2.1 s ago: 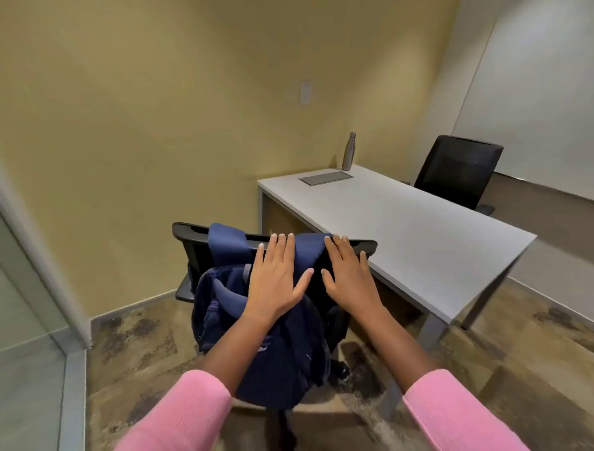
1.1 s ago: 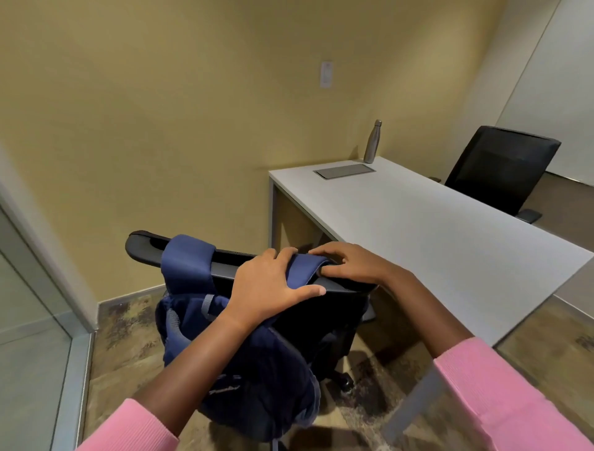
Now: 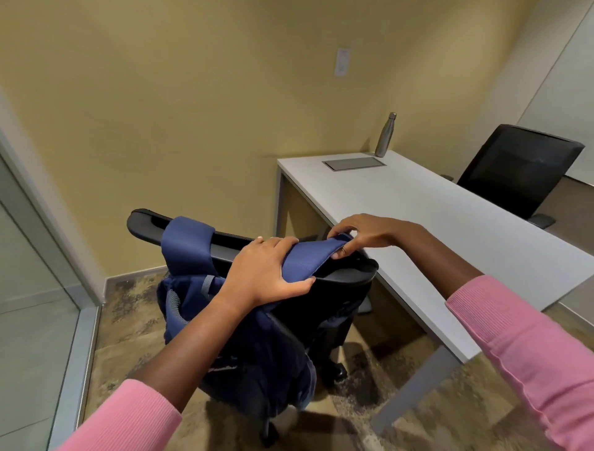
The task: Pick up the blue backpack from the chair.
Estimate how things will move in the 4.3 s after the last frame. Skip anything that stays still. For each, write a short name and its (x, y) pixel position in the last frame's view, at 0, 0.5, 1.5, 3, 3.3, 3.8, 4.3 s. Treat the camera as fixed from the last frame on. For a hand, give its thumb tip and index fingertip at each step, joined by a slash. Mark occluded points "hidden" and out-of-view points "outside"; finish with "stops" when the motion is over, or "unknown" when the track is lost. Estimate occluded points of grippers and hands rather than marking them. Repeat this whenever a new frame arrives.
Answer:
navy blue backpack: (246, 339) (253, 341) (228, 345) (171, 365) (174, 366) (186, 365) (165, 359)
left hand: (315, 279)/(302, 241) (317, 278)/(295, 257) (301, 278)/(283, 257) (198, 355)/(240, 285) (193, 334)/(193, 324) (197, 325)/(207, 310) (204, 313)/(225, 304)
right hand: (329, 254)/(325, 247) (357, 253)/(346, 244) (358, 291)/(365, 268) (228, 349)/(231, 345) (230, 348)/(228, 347) (261, 338)/(247, 339) (198, 333)/(211, 314)

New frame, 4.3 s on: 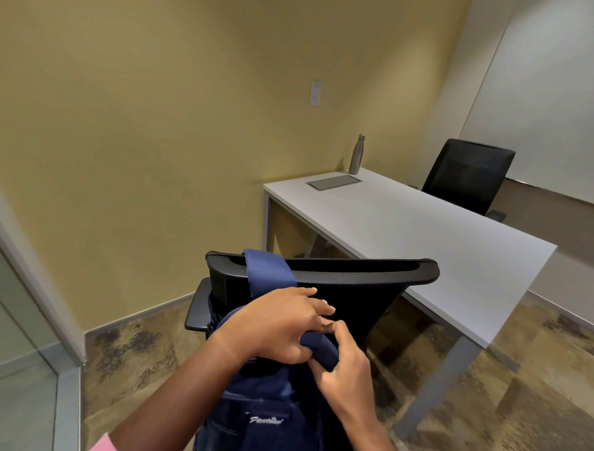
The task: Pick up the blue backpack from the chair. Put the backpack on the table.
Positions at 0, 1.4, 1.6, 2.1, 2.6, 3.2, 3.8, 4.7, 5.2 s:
navy blue backpack: (271, 391) (262, 358) (266, 358) (244, 357) (213, 361) (174, 355) (101, 299) (68, 199) (95, 158)
left hand: (314, 335)/(324, 324) (250, 261)/(272, 253) (250, 248)/(265, 245) (188, 261)/(202, 245) (158, 304)/(172, 292) (114, 318)/(110, 304) (48, 221)/(58, 223) outside (5, 89)/(9, 102)
right hand: (305, 357)/(315, 336) (321, 338)/(306, 316) (322, 335)/(302, 317) (290, 322)/(271, 310) (266, 304)/(243, 287) (211, 264)/(185, 252) (164, 254)/(181, 225) (140, 186)/(163, 180) (153, 158)/(165, 160)

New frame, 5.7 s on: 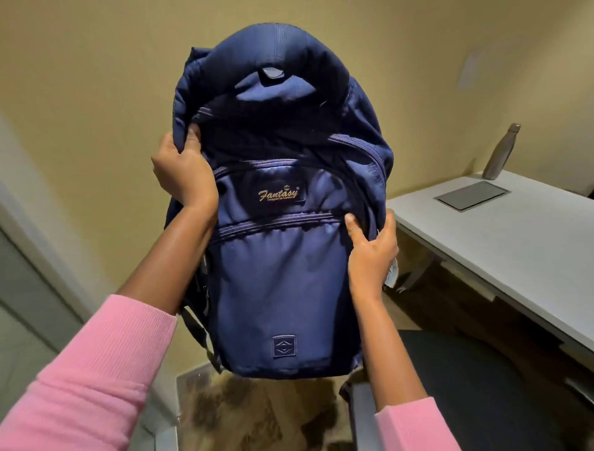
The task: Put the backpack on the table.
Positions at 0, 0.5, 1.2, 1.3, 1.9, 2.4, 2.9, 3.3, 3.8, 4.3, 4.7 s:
navy blue backpack: (281, 214) (302, 151) (360, 130) (370, 125) (412, 109) (436, 115) (436, 121) (436, 131) (435, 138) (431, 148) (430, 149)
left hand: (189, 121)/(193, 148) (255, 91)/(252, 106) (339, 86)/(339, 99) (352, 85)/(347, 94) (399, 75)/(392, 85) (418, 89)/(413, 100) (418, 100)/(415, 107) (419, 109)/(412, 102) (421, 127)/(416, 112) (433, 159)/(431, 147) (430, 168)/(428, 160)
right hand: (349, 214)/(366, 207) (356, 163)/(373, 160) (411, 137)/(424, 135) (421, 133)/(437, 130) (468, 111)/(483, 107) (482, 118)/(495, 113) (472, 122)/(483, 116) (469, 130)/(481, 125) (468, 134)/(475, 134) (450, 159)/(466, 150) (446, 164)/(461, 162)

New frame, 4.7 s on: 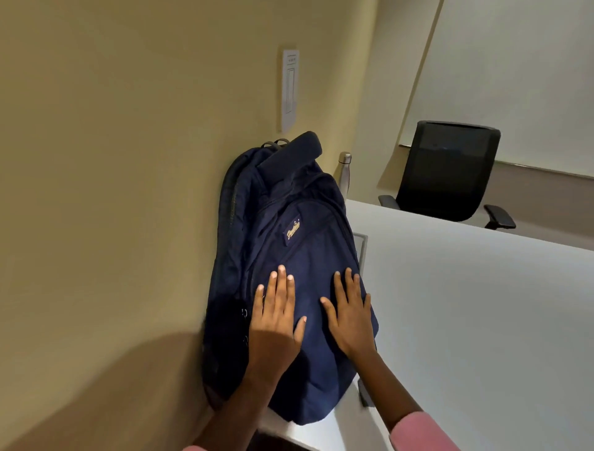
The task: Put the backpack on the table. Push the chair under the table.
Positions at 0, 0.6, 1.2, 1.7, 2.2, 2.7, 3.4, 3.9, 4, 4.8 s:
left hand: (301, 320)/(284, 289) outside/(311, 409) outside unknown
right hand: (323, 294)/(339, 271) outside/(388, 445) outside unknown

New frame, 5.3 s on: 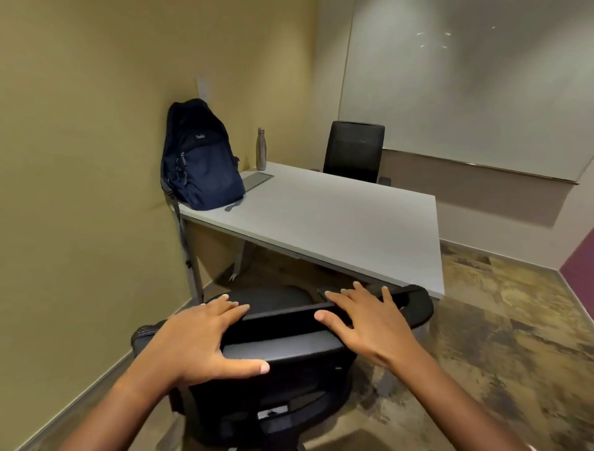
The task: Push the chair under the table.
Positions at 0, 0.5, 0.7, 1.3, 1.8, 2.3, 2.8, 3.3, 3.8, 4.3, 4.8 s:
black office chair: (274, 372) (253, 370) (250, 371) (259, 357) (271, 322) (272, 303) (262, 293) (262, 283) (275, 273) (280, 261) (278, 256)
left hand: (264, 374)/(256, 294) (207, 329)/(203, 289) (193, 319)/(189, 306) (186, 286)/(189, 279) (218, 243)/(220, 245) (228, 219)/(228, 220) (205, 201)/(212, 205) (199, 187)/(211, 193) (222, 181)/(230, 177) (239, 176)/(242, 161) (237, 170)/(242, 159)
right hand: (322, 314)/(323, 287) (243, 343)/(267, 292) (226, 351)/(261, 295) (228, 285)/(258, 296) (249, 250)/(273, 247) (257, 225)/(276, 222) (229, 213)/(246, 224) (223, 198)/(240, 210) (249, 190)/(268, 192) (269, 185)/(283, 179) (266, 180)/(278, 169)

